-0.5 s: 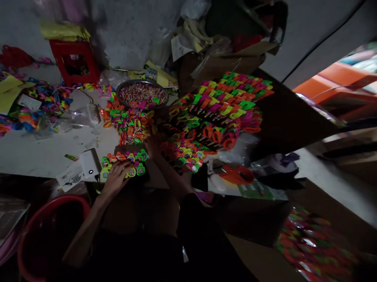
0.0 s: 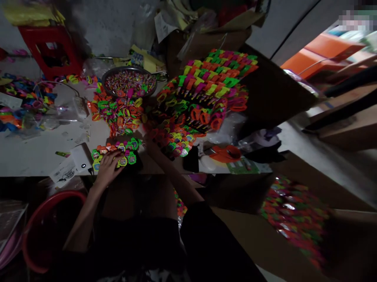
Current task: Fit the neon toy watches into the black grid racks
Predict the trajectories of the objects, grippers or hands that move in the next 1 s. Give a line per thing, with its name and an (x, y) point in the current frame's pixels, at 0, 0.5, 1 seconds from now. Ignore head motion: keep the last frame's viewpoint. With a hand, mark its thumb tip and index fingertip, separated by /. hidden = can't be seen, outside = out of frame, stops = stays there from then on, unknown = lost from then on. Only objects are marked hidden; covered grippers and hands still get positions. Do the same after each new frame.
right hand: (143, 145)/(141, 143) (135, 160)/(134, 160) (133, 160)/(131, 158)

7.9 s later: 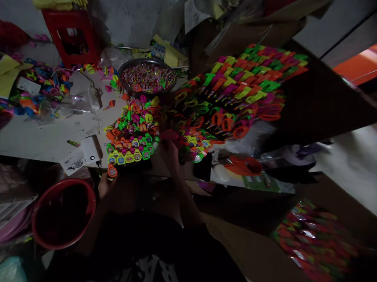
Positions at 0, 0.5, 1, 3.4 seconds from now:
magenta toy watch: (168, 136) (129, 169) (122, 168) (121, 162)
left hand: (117, 175)/(112, 174) (116, 176)/(113, 177) (116, 177)/(113, 177) (126, 173)/(124, 165)
right hand: (159, 144)/(158, 142) (123, 178)/(121, 176) (122, 175)/(118, 170) (145, 161)/(139, 150)

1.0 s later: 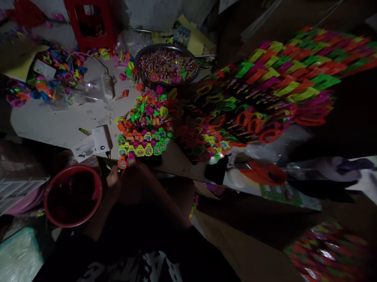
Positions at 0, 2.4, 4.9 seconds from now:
green toy watch: hidden (156, 146) (132, 158)
left hand: (123, 168)/(121, 168) (134, 165)/(132, 158) unknown
right hand: (130, 167)/(126, 162) (156, 155)/(151, 143) unknown

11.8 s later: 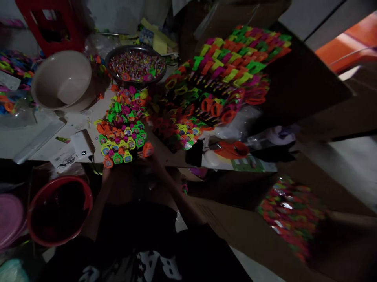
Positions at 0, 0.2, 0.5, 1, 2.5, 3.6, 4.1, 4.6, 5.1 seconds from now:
orange toy watch: (147, 150) (140, 152) (137, 151) (132, 150) stops
yellow toy watch: hidden hidden hidden hidden hidden hidden hidden (155, 109) (148, 147)
right hand: (140, 156)/(140, 154) (134, 159)/(134, 156) (132, 157)/(132, 155) (129, 156)/(127, 150) (127, 160)/(124, 156) unknown

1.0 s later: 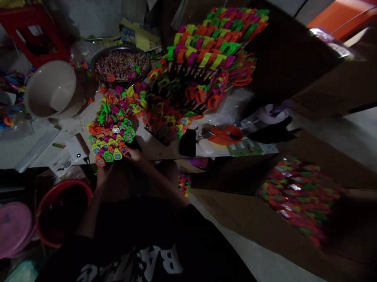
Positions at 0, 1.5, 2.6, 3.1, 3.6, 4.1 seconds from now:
yellow toy watch: hidden hidden hidden hidden (139, 106) (135, 143)
left hand: (115, 163)/(111, 159) (116, 164)/(111, 156) (112, 167)/(103, 159) (110, 164)/(106, 158) (116, 163)/(105, 150) (119, 155)/(115, 146)

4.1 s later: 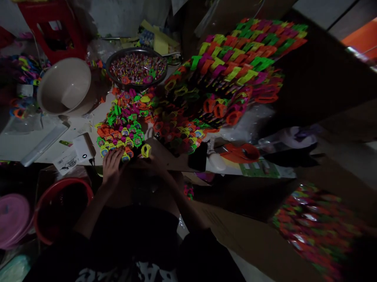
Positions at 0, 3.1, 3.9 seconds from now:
yellow toy watch: (145, 150) (132, 152) (132, 152)
left hand: (126, 161)/(124, 150) (135, 155)/(133, 147) (135, 154)/(133, 146)

